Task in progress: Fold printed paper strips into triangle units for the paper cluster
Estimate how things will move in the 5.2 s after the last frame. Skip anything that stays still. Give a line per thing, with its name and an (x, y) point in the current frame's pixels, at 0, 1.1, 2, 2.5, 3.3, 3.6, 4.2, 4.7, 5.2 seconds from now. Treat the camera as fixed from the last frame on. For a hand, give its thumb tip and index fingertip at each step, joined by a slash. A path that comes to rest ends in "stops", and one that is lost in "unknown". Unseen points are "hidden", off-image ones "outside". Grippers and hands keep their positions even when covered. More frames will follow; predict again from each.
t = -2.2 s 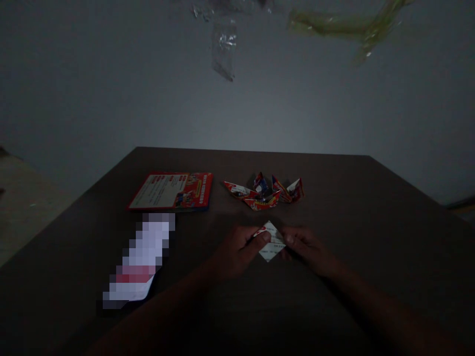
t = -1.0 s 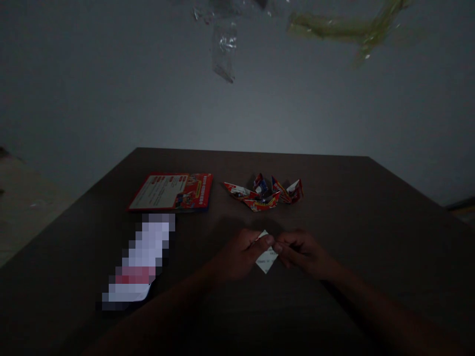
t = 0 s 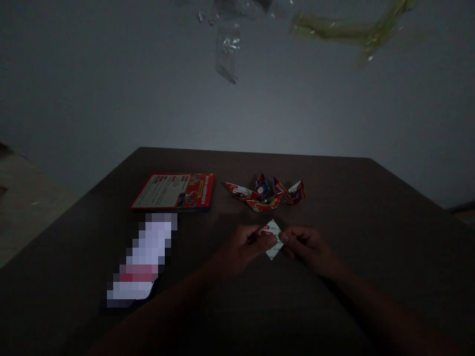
white and red printed folded paper: (272, 239) (270, 235) (277, 239) (268, 221) (273, 225) (278, 244) (277, 238) stops
left hand: (273, 236)/(269, 251) (271, 232)/(273, 240) (267, 229)/(268, 243) (245, 210)/(250, 220) (270, 235)/(263, 203) (269, 236)/(274, 223) (278, 252)/(266, 245) (276, 244)/(257, 242) (277, 251)/(255, 247)
right hand: (281, 236)/(287, 254) (280, 242)/(288, 262) (286, 228)/(286, 238) (294, 219)/(296, 223) (289, 228)/(291, 233) (288, 230)/(292, 237) (295, 221)/(298, 228) (296, 220)/(298, 226) (288, 227)/(276, 219)

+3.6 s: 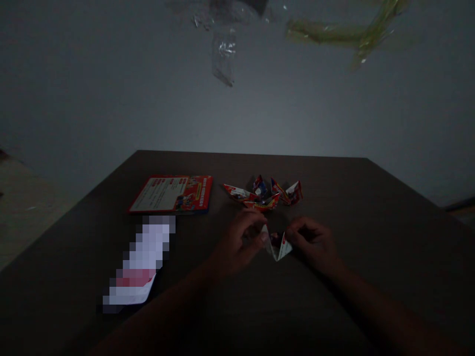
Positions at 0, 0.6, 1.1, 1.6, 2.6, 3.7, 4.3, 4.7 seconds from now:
left hand: (267, 237)/(272, 224) (276, 253)/(264, 246) (274, 245)/(255, 243) (275, 252)/(253, 249) (275, 253)/(265, 263) (274, 259)/(262, 256) (272, 252)/(253, 257) (269, 244)/(253, 243)
right hand: (286, 231)/(290, 238) (293, 222)/(296, 228) (294, 220)/(296, 226) (286, 228)/(274, 220) (282, 238)/(291, 245) (280, 251)/(297, 249) (278, 257)/(297, 258) (276, 251)/(295, 256)

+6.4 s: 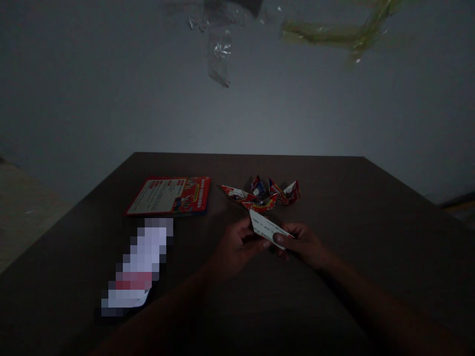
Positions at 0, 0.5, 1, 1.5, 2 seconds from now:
left hand: (270, 244)/(271, 226) (271, 245)/(268, 225) (268, 239)/(262, 231) (265, 234)/(258, 230) (269, 242)/(261, 251)
right hand: (277, 240)/(276, 247) (271, 243)/(282, 250) (270, 247)/(287, 252) (270, 242)/(273, 242) (272, 249)/(270, 245)

